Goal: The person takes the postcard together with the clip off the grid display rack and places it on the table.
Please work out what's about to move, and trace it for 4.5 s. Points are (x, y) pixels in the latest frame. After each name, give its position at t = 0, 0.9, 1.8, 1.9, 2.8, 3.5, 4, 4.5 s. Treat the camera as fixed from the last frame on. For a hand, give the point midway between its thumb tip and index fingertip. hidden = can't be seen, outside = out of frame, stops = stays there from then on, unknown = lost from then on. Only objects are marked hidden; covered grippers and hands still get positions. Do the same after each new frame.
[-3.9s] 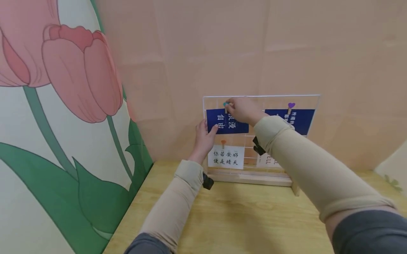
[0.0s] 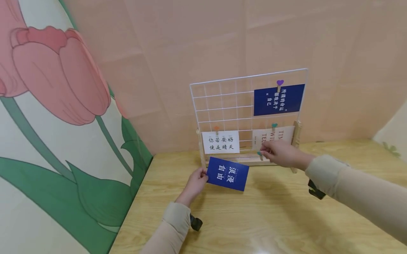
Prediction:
blue postcard with four large characters: (227, 174) (223, 187) (221, 189) (222, 189) (226, 190) stops
wooden clip with teal heart: (260, 155) (268, 181) (264, 181) (264, 181) (266, 184) stops
left hand: (215, 175) (212, 190) (211, 190) (212, 190) (217, 181) (236, 159) (244, 141) (251, 126)
right hand: (268, 155) (277, 181) (272, 182) (272, 183) (271, 181) (274, 156) (280, 133) (288, 103)

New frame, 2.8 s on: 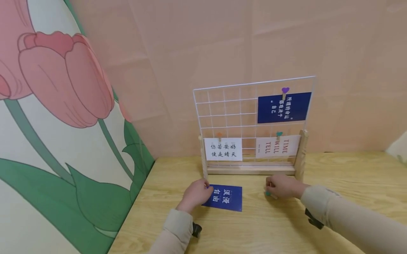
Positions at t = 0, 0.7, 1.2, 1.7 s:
left hand: (218, 188) (237, 167) (247, 149) (254, 133)
right hand: (274, 191) (278, 165) (284, 141) (294, 111)

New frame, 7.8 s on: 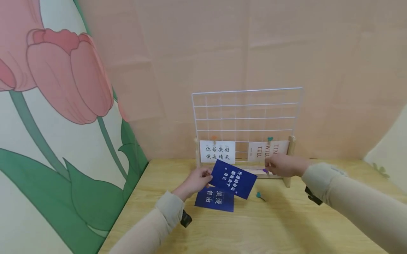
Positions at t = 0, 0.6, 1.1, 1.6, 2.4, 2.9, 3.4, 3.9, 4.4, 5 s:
blue postcard with three lines of text: (233, 179) (226, 191) (222, 197) (220, 202) (220, 204) stops
wooden clip with purple heart: (266, 171) (270, 185) (272, 189) (273, 193) (269, 196) stops
left hand: (220, 178) (214, 189) (211, 196) (208, 200) (208, 203) (210, 203) (210, 193) (210, 172) (213, 161) (213, 157)
right hand: (274, 171) (277, 185) unknown

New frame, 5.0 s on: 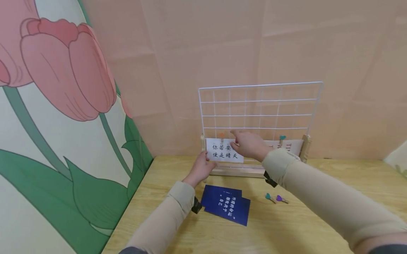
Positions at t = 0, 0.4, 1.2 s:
right hand: (238, 138) (235, 138) (230, 136)

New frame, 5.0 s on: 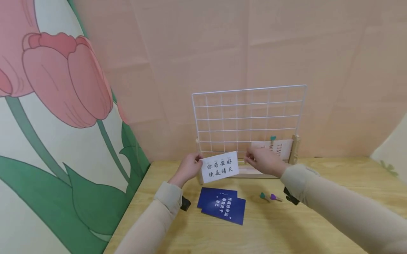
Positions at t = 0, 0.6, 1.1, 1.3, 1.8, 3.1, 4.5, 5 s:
white postcard with black Chinese writing: hidden (221, 181) (223, 193) (222, 197) (224, 200) (232, 205) stops
wooden clip with orange heart: hidden (253, 178) (262, 189) (262, 192) (266, 197) (267, 202) stops

